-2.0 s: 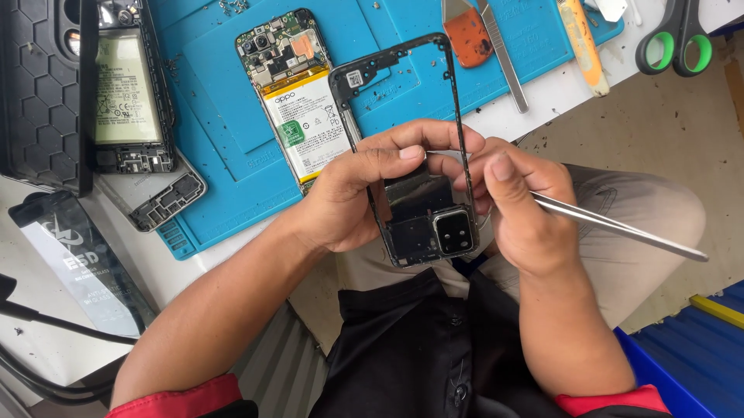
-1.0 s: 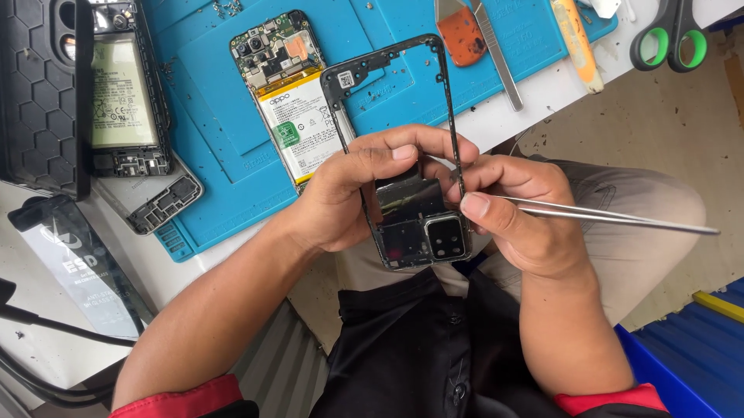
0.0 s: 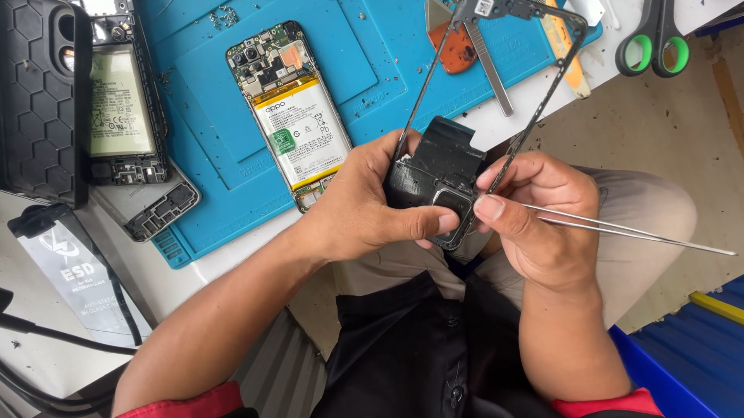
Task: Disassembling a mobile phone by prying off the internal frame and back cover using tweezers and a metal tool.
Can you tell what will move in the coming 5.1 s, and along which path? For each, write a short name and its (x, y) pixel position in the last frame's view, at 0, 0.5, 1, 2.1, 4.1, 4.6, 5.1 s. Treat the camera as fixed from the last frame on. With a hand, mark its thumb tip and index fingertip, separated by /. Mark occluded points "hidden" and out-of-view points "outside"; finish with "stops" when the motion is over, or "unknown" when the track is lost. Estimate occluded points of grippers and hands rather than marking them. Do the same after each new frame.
black phone internal frame: (459, 139) (465, 144) (470, 150) (470, 157) (249, 23) (70, 32) (47, 65)
metal tweezers: (610, 229) (623, 210) (629, 218) (631, 218) hidden hidden hidden
left hand: (455, 222)/(440, 174) (456, 229)/(449, 177) (458, 235)/(448, 190) (460, 235)/(454, 191) (265, 55)/(225, 10) (70, 46)/(38, 72) (41, 81)/(30, 105)
right hand: (483, 202)/(487, 181) (538, 178)/(496, 183) (508, 186)/(493, 211) (527, 173)/(495, 190) unknown

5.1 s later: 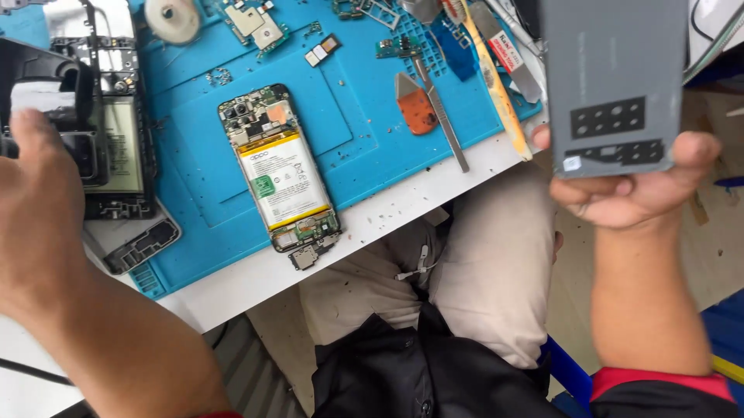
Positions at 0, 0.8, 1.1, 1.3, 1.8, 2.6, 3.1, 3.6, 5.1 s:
black phone internal frame: (46, 104) (64, 101) stops
metal tweezers: hidden (509, 161) (558, 198) (571, 203) (575, 208) (469, 216) (493, 215) (513, 170) (518, 166)
grey phone back cover: (614, 64) (428, 128) (412, 122) (413, 119) (396, 129) (403, 150) (357, 112) (370, 121) (376, 132)
left hand: (41, 120)/(25, 141) (401, 160)/(386, 165) (392, 164)/(374, 168) (393, 167)/(382, 159) (423, 199)/(408, 218) (416, 219)/(376, 233) (388, 188)/(353, 213) (402, 188)/(389, 204) (404, 201)/(381, 212)
right hand: (681, 144)/(573, 96) (504, 200)/(448, 201) (492, 188)/(491, 184) (500, 189)/(493, 181) (498, 201)/(487, 183) (484, 207)/(478, 205) (473, 215)/(484, 212) (482, 191)/(469, 183) (461, 209)/(467, 192)

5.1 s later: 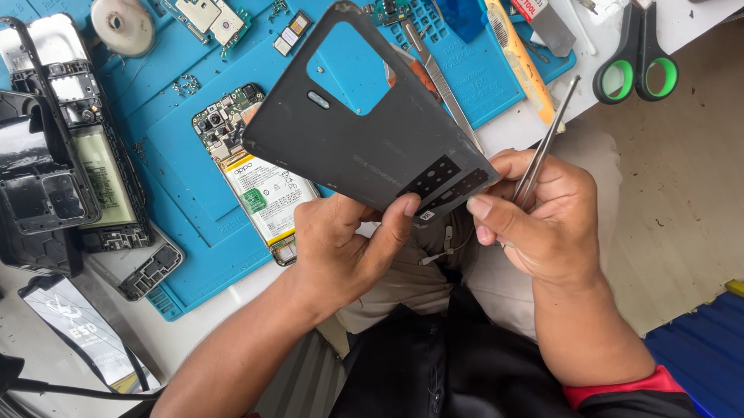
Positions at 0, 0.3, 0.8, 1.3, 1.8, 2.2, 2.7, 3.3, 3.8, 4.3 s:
metal tweezers: (544, 145) (549, 146) (528, 158) (551, 156) (542, 158) (539, 156) (530, 159) (520, 163) (508, 170) (538, 143)
grey phone back cover: (366, 125) (365, 125) (379, 123) (385, 117) (391, 115) (412, 117) (423, 118) (414, 106) (422, 110) (412, 101)
left hand: (406, 204)/(381, 217) (407, 207)/(385, 219) (411, 207)/(389, 214) (411, 206)/(392, 213) (414, 205)/(387, 215) (415, 203)/(403, 207) (419, 206)/(398, 216) (411, 196)/(370, 224) (415, 199)/(377, 226) (411, 197)/(392, 214)
right hand: (476, 203)/(483, 181) (501, 177)/(491, 172) (448, 220)/(479, 192) (477, 203)/(492, 179) (489, 210)/(488, 171) (466, 214)/(486, 191) (423, 249)/(452, 173) (457, 213)/(477, 181) (425, 232)/(471, 172) (496, 179)/(486, 164)

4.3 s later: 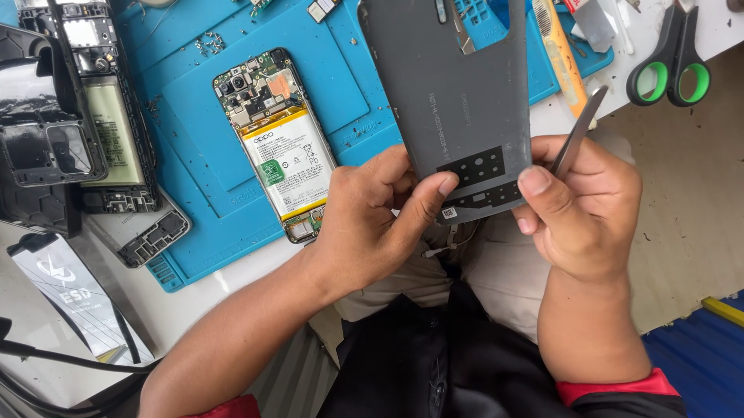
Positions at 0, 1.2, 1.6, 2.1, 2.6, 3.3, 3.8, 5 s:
metal tweezers: (575, 137) (588, 196) (574, 205) (594, 200) (567, 235) (597, 211) (557, 244) (524, 235)
grey phone back cover: (453, 81) (566, 74) (567, 81) (559, 71) (559, 105) (565, 79) (551, 101) (556, 130)
left hand: (446, 179)/(422, 197) (408, 191)/(402, 202) (403, 184)/(395, 202) (423, 190)/(421, 176) (403, 183)/(398, 201) (438, 182)/(431, 176) (395, 176)/(397, 200) (388, 179)/(394, 198)
right hand: (528, 170)/(516, 156) (516, 188)/(534, 195) (509, 192)/(532, 211) (521, 180)/(537, 192) (494, 216)/(514, 227) (520, 194)/(539, 195) (490, 223)/(508, 229) (470, 238)/(530, 261)

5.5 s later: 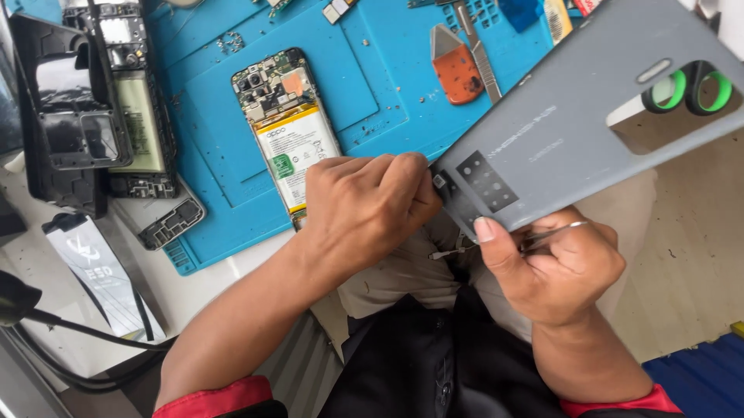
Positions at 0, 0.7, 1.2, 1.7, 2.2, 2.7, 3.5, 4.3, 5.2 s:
metal tweezers: (549, 235) (613, 214) (566, 252) (575, 234) (626, 219) (611, 232) (548, 237) (609, 216) (542, 267)
grey phone back cover: (575, 122) (626, 107) (579, 125) (578, 110) (608, 120) (604, 124) (574, 132) (612, 124) (592, 174)
left hand: (398, 165)/(396, 200) (443, 178)/(426, 172) (419, 178)/(425, 176) (410, 163)/(406, 190) (381, 189)/(389, 185) (446, 178)/(441, 173) (416, 175)/(404, 200) (396, 189)/(396, 197) (402, 177)/(403, 189)
right hand: (485, 221)/(526, 260) (528, 203)/(547, 231) (496, 230)/(518, 249) (500, 215)/(531, 240) (538, 200)/(555, 225) (524, 209)/(535, 241) (485, 226)/(521, 257) (524, 208)/(543, 246) (476, 237)/(499, 244)

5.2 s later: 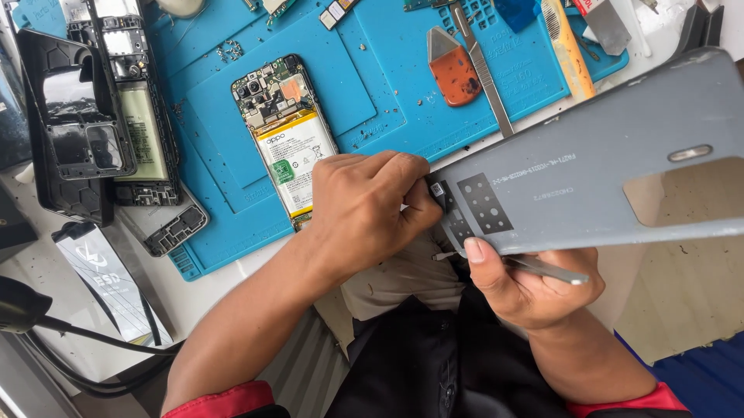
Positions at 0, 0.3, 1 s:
metal tweezers: (544, 268) (574, 241) (601, 220)
grey phone back cover: (593, 174) (596, 144) (616, 130)
left hand: (402, 180)/(403, 192) (396, 167)/(400, 191) (398, 189)/(426, 184)
right hand: (477, 239)/(501, 245) (497, 215)/(502, 257) (521, 202)/(526, 242)

